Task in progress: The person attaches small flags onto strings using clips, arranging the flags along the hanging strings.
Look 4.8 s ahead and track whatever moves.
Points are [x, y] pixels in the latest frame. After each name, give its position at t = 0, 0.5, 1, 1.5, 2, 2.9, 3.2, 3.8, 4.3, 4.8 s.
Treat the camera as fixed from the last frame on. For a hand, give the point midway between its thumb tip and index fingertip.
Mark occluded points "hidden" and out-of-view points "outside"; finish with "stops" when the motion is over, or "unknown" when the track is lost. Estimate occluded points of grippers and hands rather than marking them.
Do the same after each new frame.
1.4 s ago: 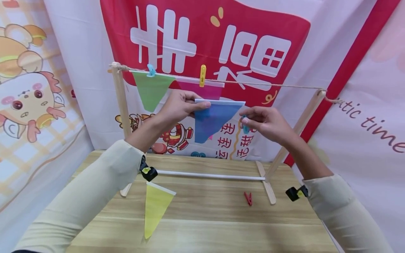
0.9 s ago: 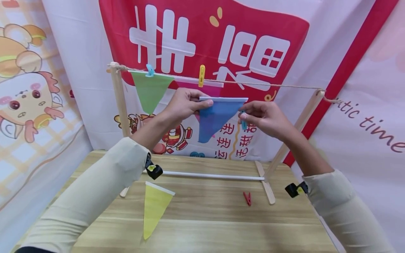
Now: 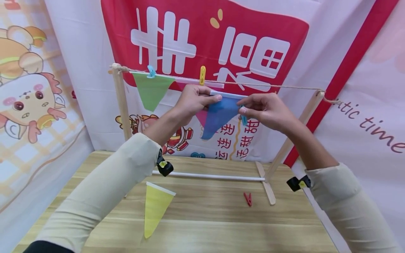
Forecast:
blue triangular flag: [221, 112] [227, 110] [236, 110] [239, 106] [237, 105] stops
light blue clothespin: [244, 118] [246, 108] [248, 93] [252, 81] [251, 78] [245, 78] [245, 82] stops
left hand: [217, 96] [224, 93] [226, 93] [227, 90] [226, 89] [226, 88] [226, 86] [227, 86] [226, 87] [220, 92]
right hand: [235, 109] [238, 98] [242, 83] [247, 72] [246, 66] [241, 64] [240, 67] [238, 68] [239, 70] [244, 70]

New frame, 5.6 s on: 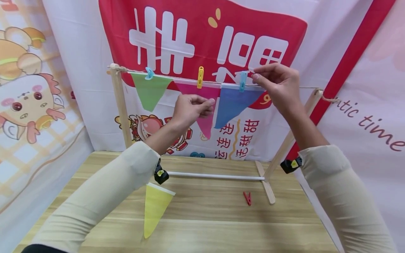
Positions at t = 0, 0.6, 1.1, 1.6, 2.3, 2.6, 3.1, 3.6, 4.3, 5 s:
left hand: [210, 101] [207, 107] [202, 110] [196, 116] [189, 125] [188, 128] [186, 132] [179, 139] [173, 150] [168, 160]
right hand: [250, 70] [236, 91] [235, 104] [233, 115] [233, 127] [233, 132] [235, 137] [235, 144] [234, 153] [236, 158]

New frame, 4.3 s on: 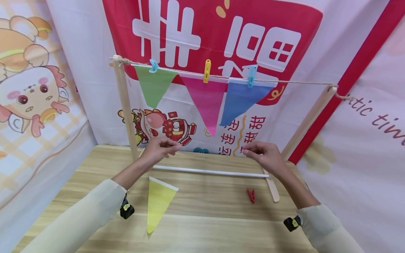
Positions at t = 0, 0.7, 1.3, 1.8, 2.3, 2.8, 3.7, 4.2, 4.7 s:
yellow triangular flag: [158, 200] [158, 200] [158, 200] [158, 200] [158, 200] [158, 200] [158, 202] [160, 202] [168, 200]
left hand: [177, 146] [172, 156] [171, 164] [170, 169] [168, 173] [163, 180] [160, 183] stops
right hand: [239, 151] [241, 156] [245, 161] [246, 168] [246, 173] [246, 177] [247, 186] [247, 189] [246, 191]

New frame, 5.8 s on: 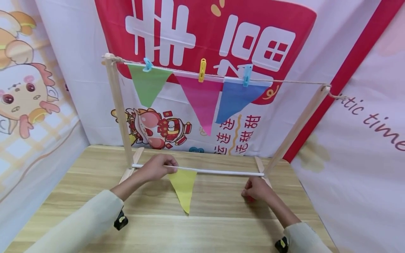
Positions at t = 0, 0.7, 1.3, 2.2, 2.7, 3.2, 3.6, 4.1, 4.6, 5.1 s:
yellow triangular flag: [184, 184] [191, 177] [197, 171] [208, 163] [209, 157] [212, 153] [218, 150] [224, 146] [227, 142] [229, 138]
red clothespin: [250, 197] [251, 191] [253, 185] [257, 167] [256, 162] [256, 156] [255, 150] [255, 146] [256, 143] [260, 136]
left hand: [175, 168] [182, 163] [187, 156] [196, 148] [197, 143] [200, 137] [206, 134] [211, 129] [213, 124] [215, 119]
right hand: [241, 191] [242, 186] [245, 179] [247, 161] [247, 156] [245, 150] [245, 145] [244, 140] [246, 136] [249, 130]

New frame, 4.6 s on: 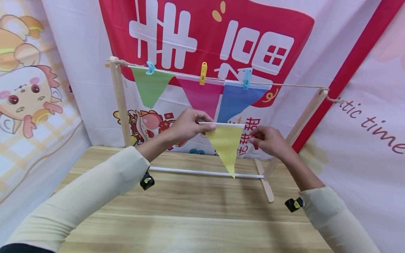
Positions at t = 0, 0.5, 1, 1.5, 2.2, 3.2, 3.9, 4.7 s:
yellow triangular flag: [227, 143] [229, 139] [231, 132] [235, 130] [242, 127] [257, 124] [275, 121] [283, 116]
red clothespin: [256, 144] [259, 138] [263, 131] [267, 122] [276, 112] [279, 99] [283, 92] [289, 83]
left hand: [213, 126] [215, 121] [218, 113] [221, 111] [226, 110] [241, 103] [255, 98] [262, 92]
right hand: [246, 138] [249, 131] [253, 123] [259, 114] [268, 102] [271, 89] [276, 81] [284, 69]

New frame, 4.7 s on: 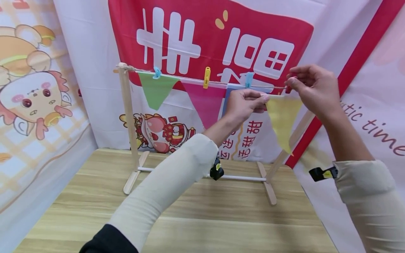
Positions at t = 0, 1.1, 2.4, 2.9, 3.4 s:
yellow triangular flag: [283, 118] [296, 112] stops
red clothespin: [289, 86] [301, 83] [298, 88] stops
left hand: [264, 96] [275, 92] [274, 90] [275, 90] [274, 96]
right hand: [284, 74] [298, 69] [295, 73] [291, 77] [290, 77]

